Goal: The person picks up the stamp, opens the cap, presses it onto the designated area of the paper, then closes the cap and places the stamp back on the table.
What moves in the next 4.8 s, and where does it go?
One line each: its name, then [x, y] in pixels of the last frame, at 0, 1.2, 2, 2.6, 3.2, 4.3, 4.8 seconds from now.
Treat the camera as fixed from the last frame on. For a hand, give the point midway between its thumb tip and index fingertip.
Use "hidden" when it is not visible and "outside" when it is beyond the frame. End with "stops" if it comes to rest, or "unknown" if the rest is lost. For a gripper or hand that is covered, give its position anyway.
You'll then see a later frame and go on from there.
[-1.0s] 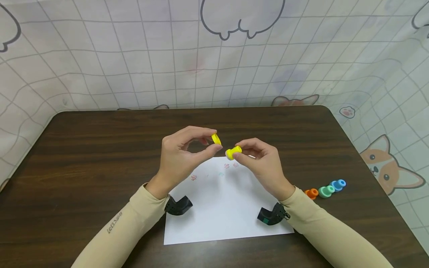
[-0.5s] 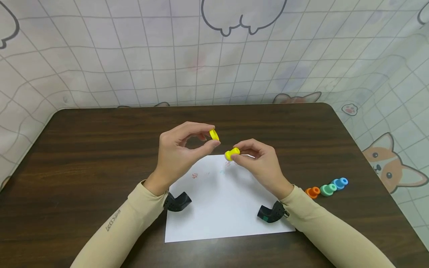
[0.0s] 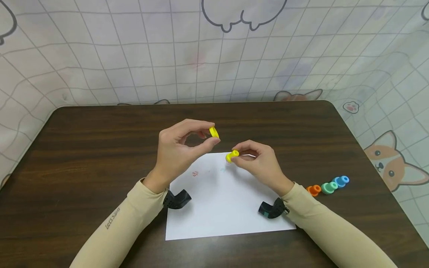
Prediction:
yellow stamp: [233, 156] [238, 165] [239, 165] [239, 166] [239, 165] [246, 152] [248, 150]
yellow stamp cap: [214, 132] [216, 133] [217, 135] [219, 136] [218, 135] [224, 141] [229, 146]
left hand: [214, 134] [216, 135] [218, 137] [218, 139] [218, 137] [224, 142] [230, 149]
right hand: [232, 155] [236, 164] [237, 165] [237, 165] [238, 164] [246, 153] [248, 151]

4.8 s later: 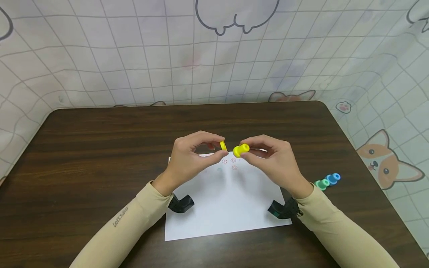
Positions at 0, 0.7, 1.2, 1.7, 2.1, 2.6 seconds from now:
yellow stamp cap: [223, 146] [231, 153] [232, 153] [232, 154] [231, 154] [237, 149]
left hand: [223, 148] [230, 154] [232, 155] [232, 156] [232, 156] [228, 152]

